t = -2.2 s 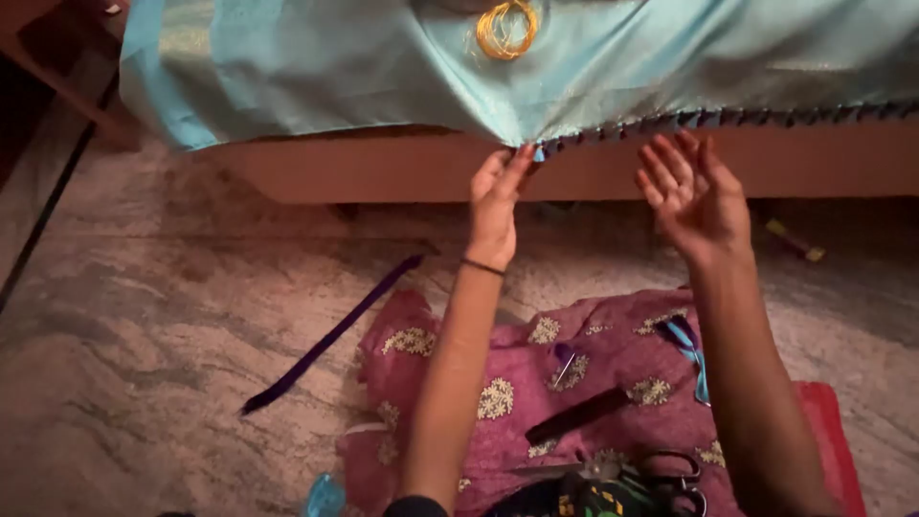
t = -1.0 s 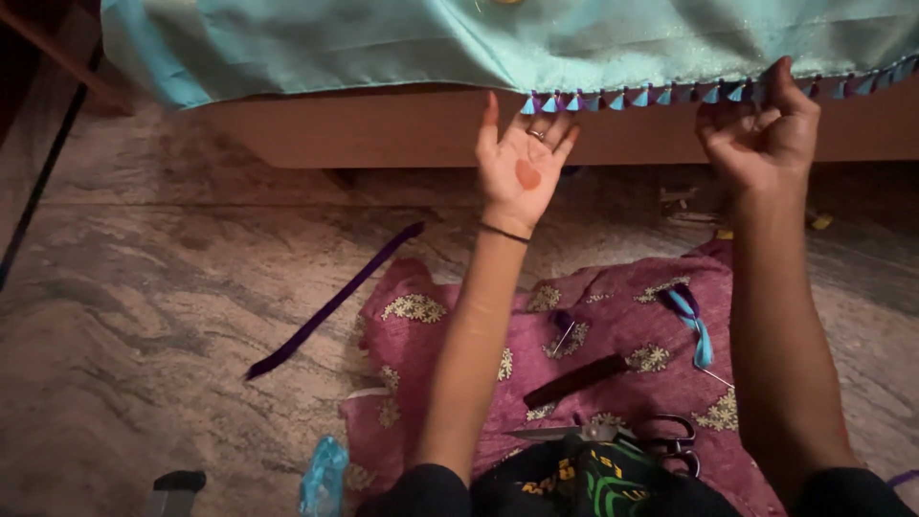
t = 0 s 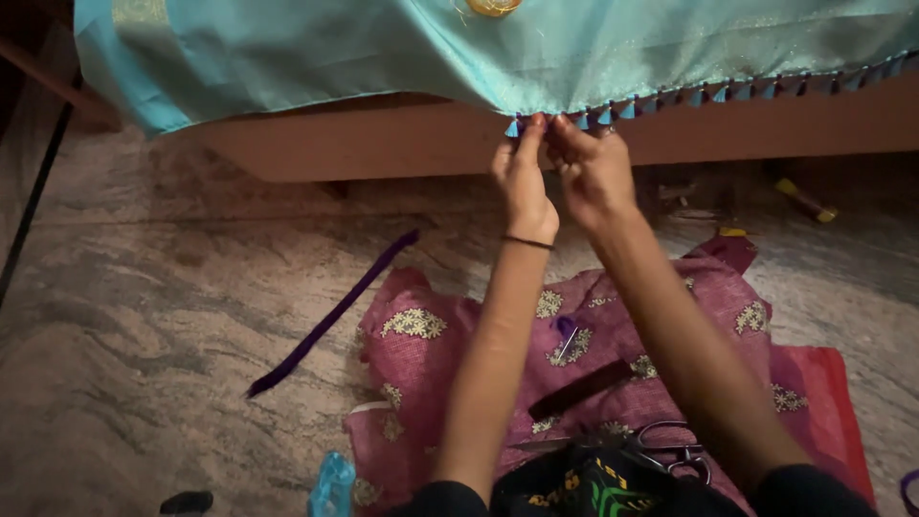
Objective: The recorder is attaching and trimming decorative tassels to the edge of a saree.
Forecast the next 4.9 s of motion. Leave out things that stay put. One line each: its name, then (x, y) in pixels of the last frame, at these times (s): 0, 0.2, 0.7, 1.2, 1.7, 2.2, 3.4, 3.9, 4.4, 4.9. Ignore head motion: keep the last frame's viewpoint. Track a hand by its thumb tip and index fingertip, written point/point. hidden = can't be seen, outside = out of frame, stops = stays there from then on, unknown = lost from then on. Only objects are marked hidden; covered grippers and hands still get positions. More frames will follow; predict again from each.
turquoise saree with tassels: (503, 55) (505, 57) (516, 52) (521, 51) (526, 44) (522, 43) (516, 48) (507, 46) (513, 49) (518, 47)
left hand: (536, 120)/(535, 115) (542, 119)/(544, 119) (574, 120)/(572, 114) (554, 137)/(550, 109) (505, 118)/(568, 111) (572, 123)/(574, 125) (593, 123)/(597, 123) (582, 121)/(585, 115) (614, 120)/(617, 115) (597, 129)/(600, 128)
right hand: (563, 119)/(564, 122) (566, 127)/(574, 125) (698, 97)/(692, 117) (794, 62)/(784, 87) (787, 71)/(775, 88) (779, 73)/(774, 82) (740, 107)/(733, 125) (614, 118)/(624, 123) (696, 135)/(697, 139) (884, 69)/(846, 78)

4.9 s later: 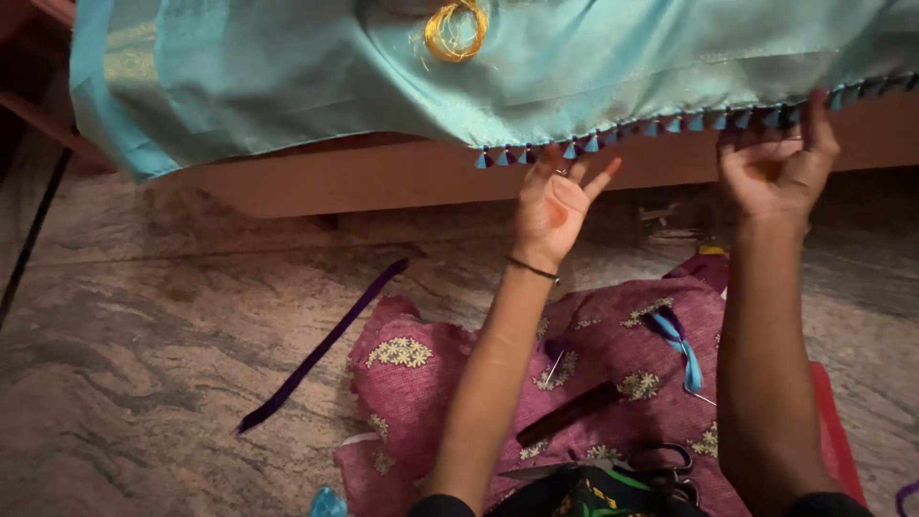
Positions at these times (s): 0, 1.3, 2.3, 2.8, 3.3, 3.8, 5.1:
turquoise saree with tassels: (477, 80) (470, 76) (471, 84) (470, 81) (469, 87) (474, 98) (485, 103)
black-handled scissors: (603, 464) (603, 464) (587, 472) (584, 473) (612, 384) (653, 220) (634, 171)
left hand: (551, 155)/(556, 154) (484, 145)/(487, 146) (489, 141)/(467, 165) (489, 137)/(482, 154) (491, 145)/(488, 138) (494, 145)/(482, 135) (506, 163)/(499, 159)
right hand: (822, 90)/(792, 98) (769, 95)/(768, 125) (665, 476)/(649, 470) (669, 487)/(634, 475) (658, 405)/(621, 375) (689, 254)/(686, 210) (715, 197)/(697, 163)

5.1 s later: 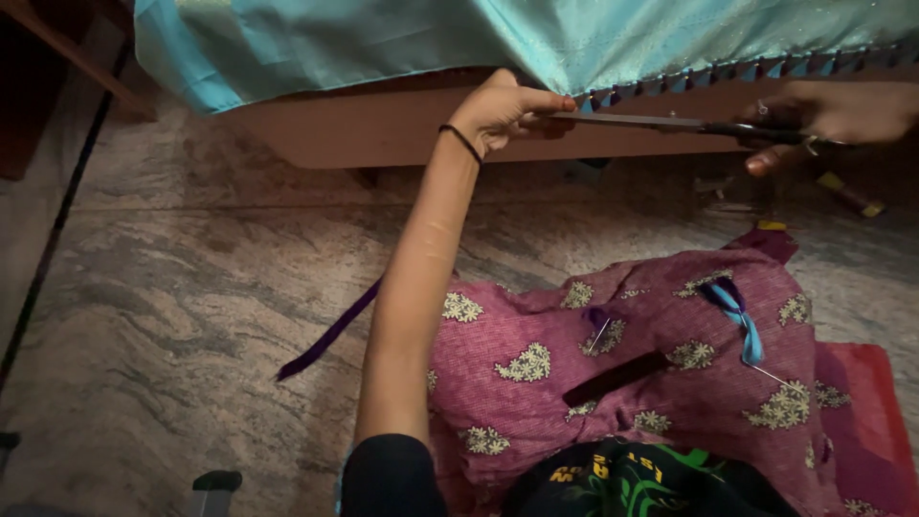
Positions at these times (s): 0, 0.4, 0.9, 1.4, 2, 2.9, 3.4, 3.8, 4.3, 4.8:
turquoise saree with tassels: (553, 37) (552, 38) (551, 42) (550, 44) (544, 44) (548, 43) (544, 49) stops
black-handled scissors: (692, 125) (689, 131) (694, 133) (687, 128) (690, 150) (704, 139) (697, 133) (694, 133) (706, 143) (702, 142)
right hand: (772, 160)/(753, 127) (765, 171)/(775, 157) (774, 167)/(751, 145) (749, 168)/(748, 159) (768, 180)/(767, 148) (755, 188)/(761, 171) (769, 173)/(774, 130) (760, 177)/(774, 167) (765, 191)/(770, 164) (769, 187)/(766, 163)

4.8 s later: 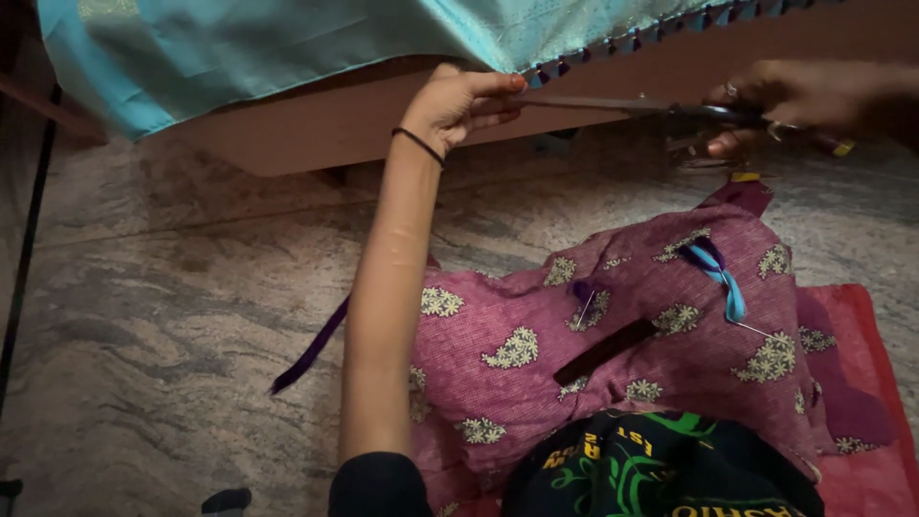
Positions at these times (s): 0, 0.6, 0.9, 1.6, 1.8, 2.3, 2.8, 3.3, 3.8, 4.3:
turquoise saree with tassels: (485, 29) (485, 36) (478, 40) (486, 36) (486, 37) (474, 26) outside outside (490, 0) outside
black-handled scissors: (658, 108) (648, 101) (649, 99) (654, 101) (651, 104) (667, 256) (630, 368) (632, 378) stops
left hand: (513, 78)/(514, 81) (513, 76)/(518, 80) (516, 76)/(519, 80) (517, 76)/(519, 80) (519, 78)/(521, 80) (508, 79)/(510, 82) (501, 71)/(499, 102) (512, 99)/(516, 97) (518, 106)/(513, 98) (523, 83)/(501, 93)
right hand: (733, 144)/(729, 120) (741, 117)/(739, 76) (729, 131)/(727, 95) (746, 130)/(741, 87) (747, 125)/(745, 86) (694, 297)/(704, 280) (684, 410)/(659, 394) (578, 159)/(569, 136) (526, 82)/(513, 95) (529, 89)/(515, 102)

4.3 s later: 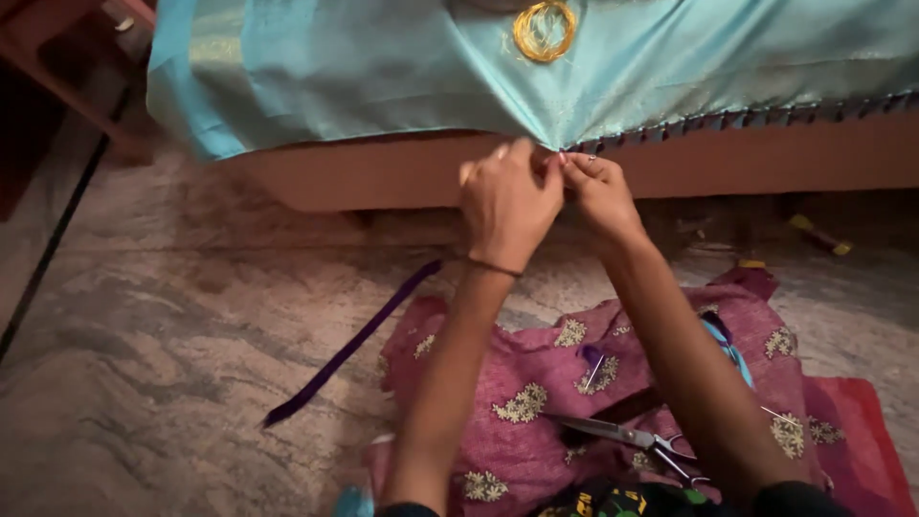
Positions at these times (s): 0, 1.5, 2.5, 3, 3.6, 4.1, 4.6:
turquoise saree with tassels: (538, 78) (539, 64) (541, 66) (567, 60) (503, 39) (448, 60) (441, 60)
black-handled scissors: (640, 438) (640, 438) (640, 438) (642, 454) (680, 374) (675, 213) (665, 187)
left hand: (555, 156)/(534, 162) (548, 183)/(553, 156) (549, 155)/(548, 160) (563, 152)/(585, 166) (586, 99)/(594, 107) (572, 89)/(583, 85) (564, 77)/(580, 80)
right hand: (558, 158)/(543, 167) (565, 164)/(554, 171) (577, 183)/(574, 188) (700, 489)/(695, 483) (699, 408)/(684, 395) (661, 296)/(697, 292) (644, 279)/(691, 271)

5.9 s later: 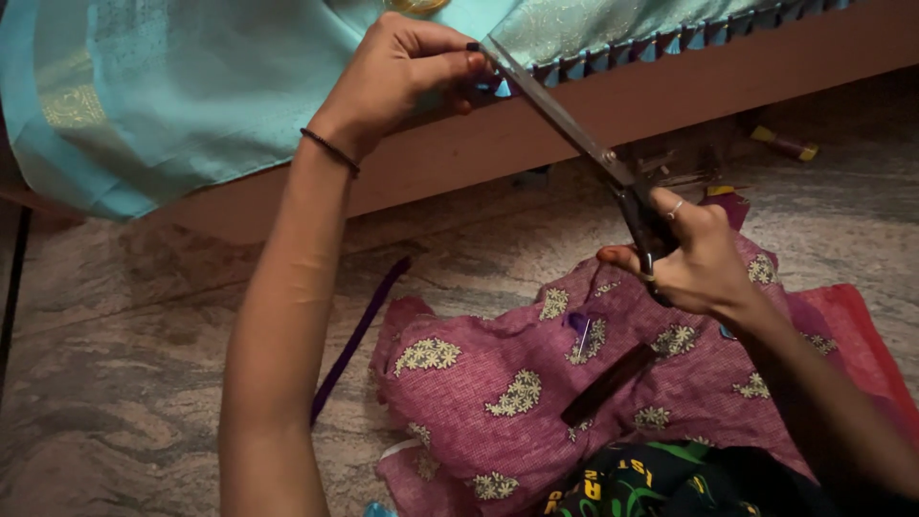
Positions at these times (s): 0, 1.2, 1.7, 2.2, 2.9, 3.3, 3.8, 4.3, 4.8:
left hand: (479, 57)/(492, 63) (480, 70)/(490, 76) (480, 74)/(494, 76) (479, 79)/(489, 87) (476, 81)/(491, 86) (476, 83)/(486, 89) (475, 79)/(493, 81) (477, 85)/(484, 95) (475, 87)/(492, 88)
right hand: (604, 254)/(649, 244) (607, 248)/(635, 241) (611, 255)/(638, 227) (616, 241)/(641, 221) (623, 241)/(651, 224) (627, 238)/(655, 221) (626, 244)/(656, 219) (630, 230)/(654, 217) (630, 235)/(659, 215)

